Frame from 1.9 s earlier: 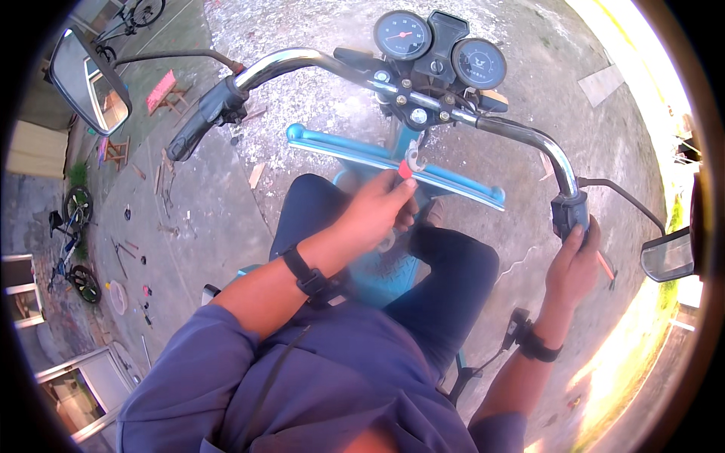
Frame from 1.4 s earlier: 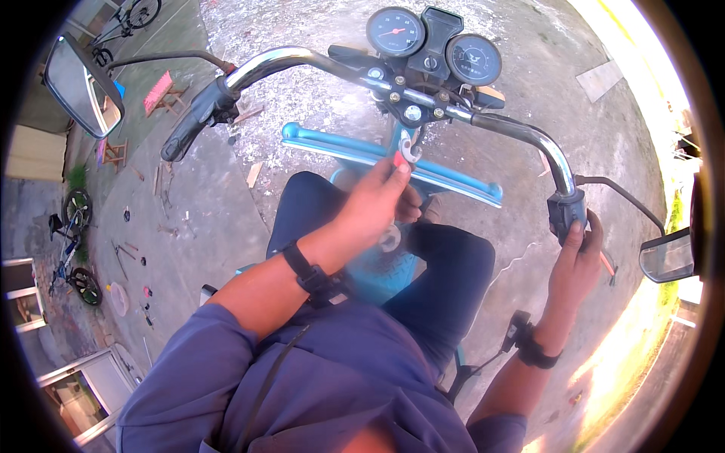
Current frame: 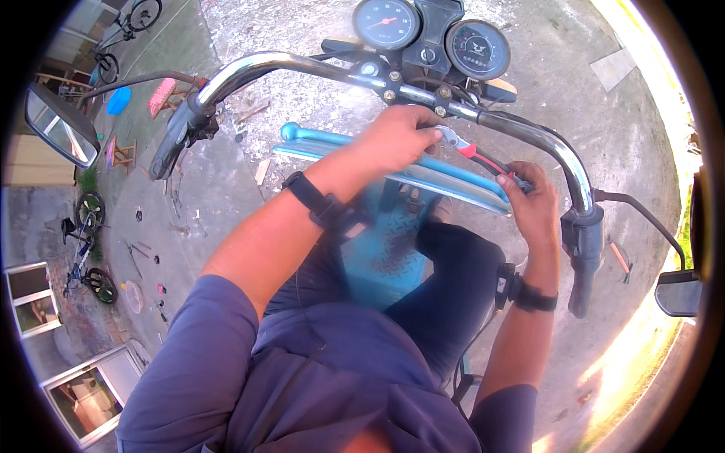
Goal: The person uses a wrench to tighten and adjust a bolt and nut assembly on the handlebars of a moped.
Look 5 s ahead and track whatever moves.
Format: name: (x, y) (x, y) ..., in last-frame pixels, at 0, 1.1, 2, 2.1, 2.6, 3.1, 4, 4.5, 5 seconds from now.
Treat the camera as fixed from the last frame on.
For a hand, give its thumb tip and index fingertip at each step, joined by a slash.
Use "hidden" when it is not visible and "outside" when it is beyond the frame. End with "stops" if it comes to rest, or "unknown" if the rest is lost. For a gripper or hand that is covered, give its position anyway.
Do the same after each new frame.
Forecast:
red and black handled wrench: (484, 160) (484, 138) (480, 143) (479, 143) (480, 141) (481, 139) (476, 148) (479, 149) (484, 138)
left hand: (440, 133)/(438, 129) (430, 108)/(431, 101) (429, 107)/(430, 100) (431, 106)/(433, 97) (425, 109)/(441, 95) (433, 113)/(442, 97) (426, 111)/(444, 101) (427, 111)/(440, 100) (426, 115)/(437, 102)
right hand: (501, 178)/(512, 166) (499, 156)/(513, 145) (492, 163)/(504, 152) (490, 163)/(503, 152) (492, 164)/(504, 146) (494, 162)/(504, 144) (492, 172)/(503, 166) (501, 173)/(508, 167) (514, 149)/(519, 141)

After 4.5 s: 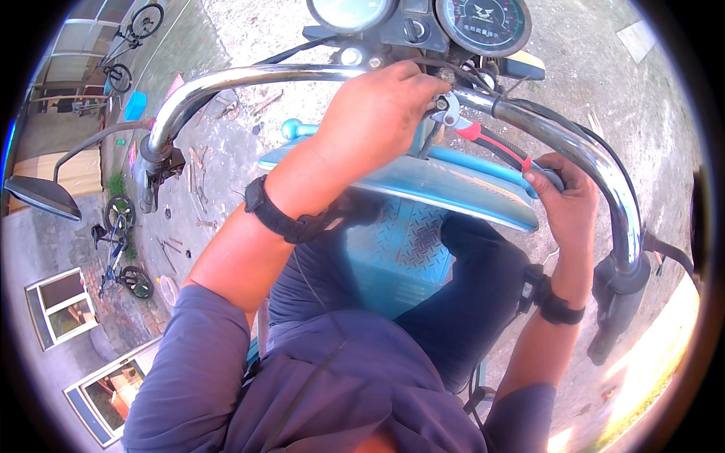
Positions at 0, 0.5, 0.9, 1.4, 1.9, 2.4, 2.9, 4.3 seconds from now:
red and black handled wrench: (497, 147) (503, 132) (492, 150) (483, 160) (482, 164) (477, 222) (498, 150) (505, 156)
left hand: (426, 103)/(442, 87) (425, 108)/(437, 90) (426, 106)/(440, 89) (427, 106)/(447, 89) (424, 104)/(444, 90) (420, 171)/(437, 168) (433, 117)/(432, 107) (432, 120)/(432, 105)
right hand: (526, 175)/(536, 165) (543, 143)/(550, 133) (515, 182)/(528, 160) (498, 196)/(510, 180) (501, 209)/(514, 182) (495, 266)/(501, 241) (525, 180)/(516, 177) (533, 180)/(526, 173)

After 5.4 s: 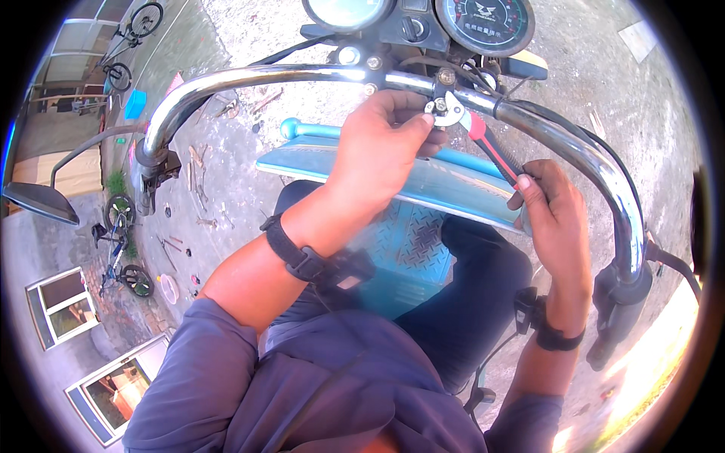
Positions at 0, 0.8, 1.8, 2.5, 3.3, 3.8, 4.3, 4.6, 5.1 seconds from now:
red and black handled wrench: (494, 154) (468, 175) (418, 174) (411, 167) (435, 181) (449, 182) (461, 181) (485, 173) (432, 183)
left hand: (432, 116)/(426, 104) (426, 102)/(426, 97) (426, 102)/(430, 86) (424, 102)/(430, 89) (429, 103)/(434, 92) (432, 106)/(437, 92) (429, 106)/(434, 92) stops
right hand: (524, 177)/(523, 180) (476, 216)/(485, 202) (397, 208)/(388, 206) (371, 195)/(357, 199) (433, 224)/(427, 227) (453, 221)/(438, 229) (470, 226)/(461, 228) (516, 216)/(513, 216) (427, 230)/(424, 223)

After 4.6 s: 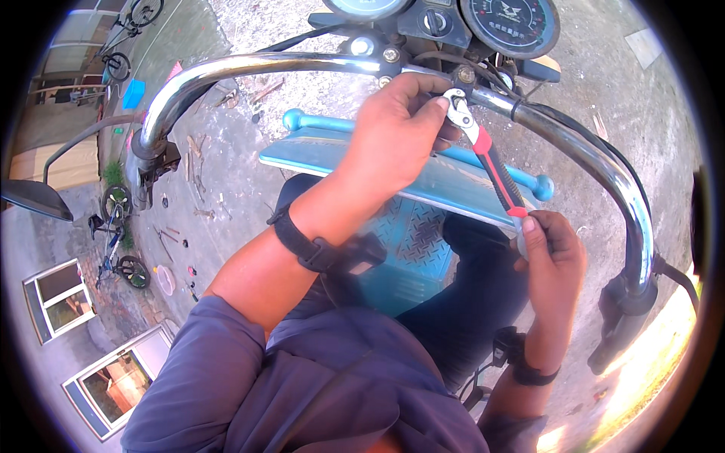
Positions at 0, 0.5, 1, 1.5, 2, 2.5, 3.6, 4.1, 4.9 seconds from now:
red and black handled wrench: (497, 174) (444, 182) (432, 176) (497, 173) (519, 148) (507, 162) (517, 156) (499, 174) (523, 190)
left hand: (445, 102)/(447, 89) (443, 98)/(448, 85) (445, 103)/(451, 85) (449, 113)/(449, 91) (454, 115)/(448, 98) (454, 111)/(450, 96) (451, 116)/(455, 94) (447, 114)/(452, 92) (450, 121)/(463, 101)
right hand: (526, 219)/(522, 219) (436, 230)/(432, 222) (415, 215)/(407, 209) (516, 220)/(511, 218) (553, 174)/(550, 176) (534, 200)/(532, 214) (550, 191)/(551, 193) (515, 225)/(525, 213) (548, 220)/(550, 206)

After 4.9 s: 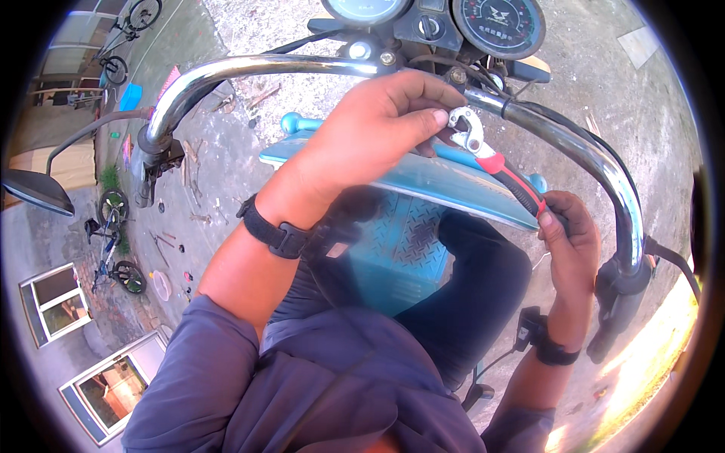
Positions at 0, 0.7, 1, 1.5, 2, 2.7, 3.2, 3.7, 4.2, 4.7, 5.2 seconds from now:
red and black handled wrench: (515, 183) (516, 138) (517, 138) (512, 135) (508, 133) (510, 137) (507, 144) (498, 159) (511, 139) (512, 138) (503, 153)
left hand: (443, 118)/(456, 100) (442, 99)/(449, 82) (442, 101)/(445, 83) (435, 98)/(439, 85) (436, 103)/(439, 87) (433, 102)/(439, 86) (437, 98)/(439, 88) (441, 95)/(444, 87) stops
right hand: (541, 213)/(543, 200) (549, 163)/(555, 147) (549, 157)/(554, 146) (544, 158)/(551, 145) (539, 149)/(544, 132) (544, 157)/(549, 143) (539, 173)/(548, 157) (522, 194)/(533, 190) (546, 163)/(555, 148) (589, 176)/(589, 156) (567, 167)/(563, 151)

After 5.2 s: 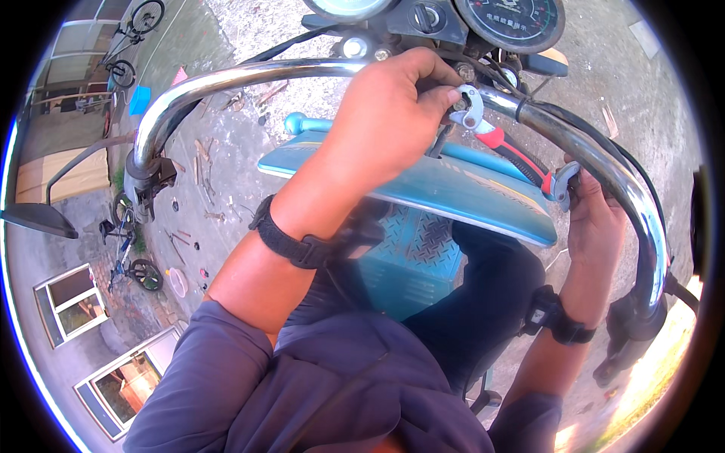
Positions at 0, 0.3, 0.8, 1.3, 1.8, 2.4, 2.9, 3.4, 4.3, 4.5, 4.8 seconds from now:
red and black handled wrench: (518, 157) (510, 165) (503, 176) (478, 186) (479, 186) (486, 181) (501, 177) (503, 179) (495, 187) stops
left hand: (450, 95)/(447, 86) (452, 95)/(448, 86) (450, 94)/(449, 87) (472, 141)/(457, 137) (487, 157)/(482, 166) (518, 214)/(508, 203) (557, 209)/(563, 193) (555, 210)/(563, 196) (515, 227)/(516, 248) stops
right hand: (586, 172)/(582, 153) (560, 169)/(557, 151) (519, 208)/(528, 185) (485, 219)/(496, 200) (481, 140)/(490, 95) (475, 130)/(483, 86) (470, 135)/(478, 89) (473, 127)/(482, 86) (462, 122)/(484, 90) stops

